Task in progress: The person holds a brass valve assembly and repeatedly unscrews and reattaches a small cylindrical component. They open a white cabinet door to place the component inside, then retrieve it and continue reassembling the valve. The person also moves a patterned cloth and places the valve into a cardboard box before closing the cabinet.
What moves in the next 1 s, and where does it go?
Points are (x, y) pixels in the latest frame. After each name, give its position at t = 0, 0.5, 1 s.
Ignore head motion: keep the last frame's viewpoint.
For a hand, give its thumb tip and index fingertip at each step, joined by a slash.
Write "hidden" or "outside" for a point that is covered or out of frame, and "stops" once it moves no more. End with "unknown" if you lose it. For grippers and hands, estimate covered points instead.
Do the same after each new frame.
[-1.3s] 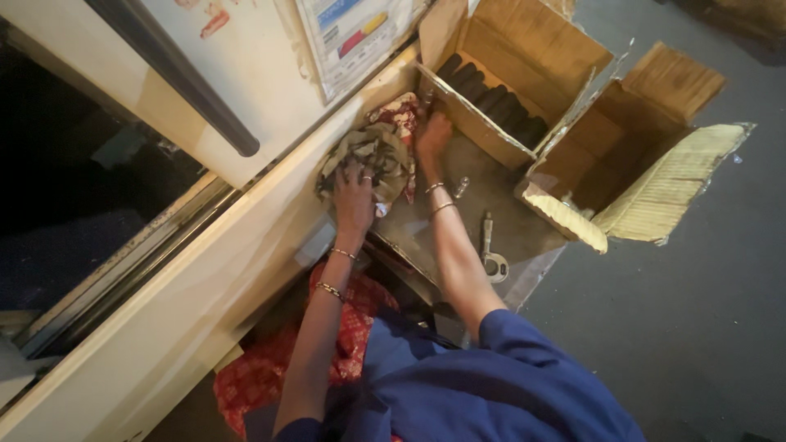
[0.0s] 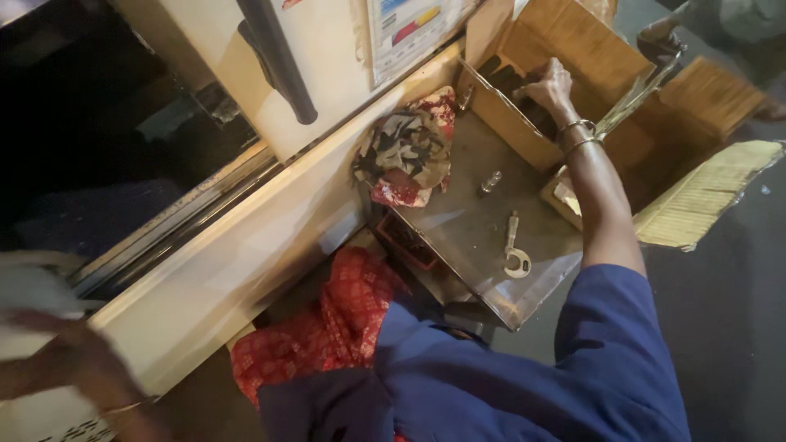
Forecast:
dark cylindrical metal blank: (526, 93) (528, 54) (324, 188)
white sliding door with window: (31, 295) outside outside
right hand: (498, 90)/(531, 63) (512, 57)/(517, 34) (340, 174)/(318, 171)

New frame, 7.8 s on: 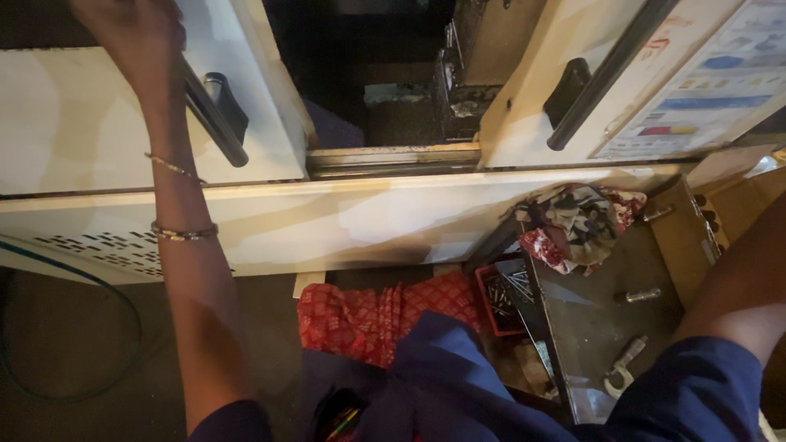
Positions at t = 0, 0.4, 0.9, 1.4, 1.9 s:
white sliding door with window: hidden (179, 92) (226, 89) (287, 79) (304, 72)
right hand: outside/(778, 10) outside outside outside/(619, 14) (689, 3)/(611, 23)

